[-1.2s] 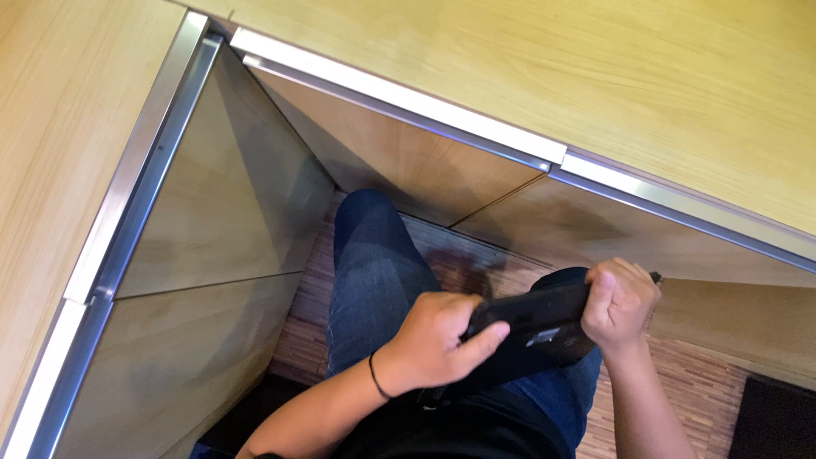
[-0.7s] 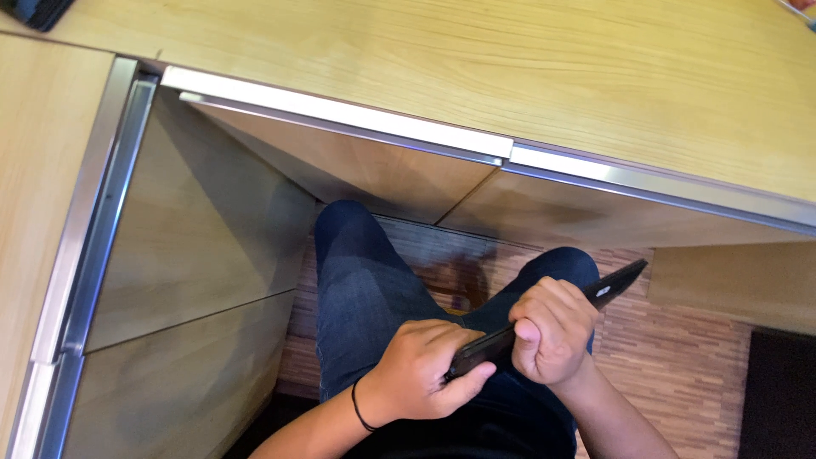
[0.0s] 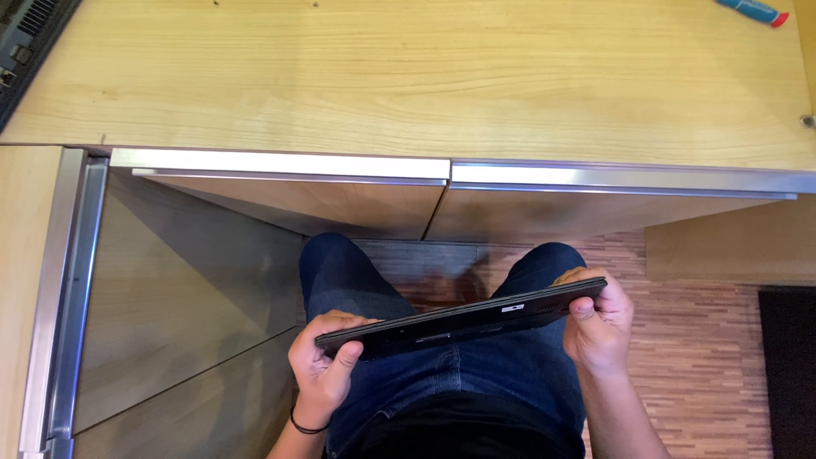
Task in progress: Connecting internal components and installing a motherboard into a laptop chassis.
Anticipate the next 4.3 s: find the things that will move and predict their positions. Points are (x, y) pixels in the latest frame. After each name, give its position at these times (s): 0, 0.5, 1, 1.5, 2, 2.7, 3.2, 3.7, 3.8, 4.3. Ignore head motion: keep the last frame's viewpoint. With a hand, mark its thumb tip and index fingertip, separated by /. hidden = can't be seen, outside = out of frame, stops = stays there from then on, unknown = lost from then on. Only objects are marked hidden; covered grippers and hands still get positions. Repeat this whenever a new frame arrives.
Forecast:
black laptop with an open battery bay: (459, 326) (447, 336) (385, 309) (381, 307) (342, 278) (436, 319) (462, 347) (453, 333) (453, 330) (387, 216)
left hand: (358, 342)/(358, 323) (434, 355)/(420, 341) (330, 345)/(316, 337) (327, 340)/(318, 332) (272, 316)/(275, 282) (303, 368)/(314, 322) (343, 329)/(358, 301) (353, 345)/(357, 325) (353, 345)/(358, 330) (303, 308)/(246, 272)
right hand: (583, 302)/(571, 284) (548, 359)/(532, 328) (547, 309)/(514, 245) (479, 279)/(471, 230) (497, 328)/(486, 292) (601, 287)/(581, 265) (616, 301)/(584, 298) (574, 330)/(550, 305) (577, 323)/(553, 300) (673, 78)/(659, 85)

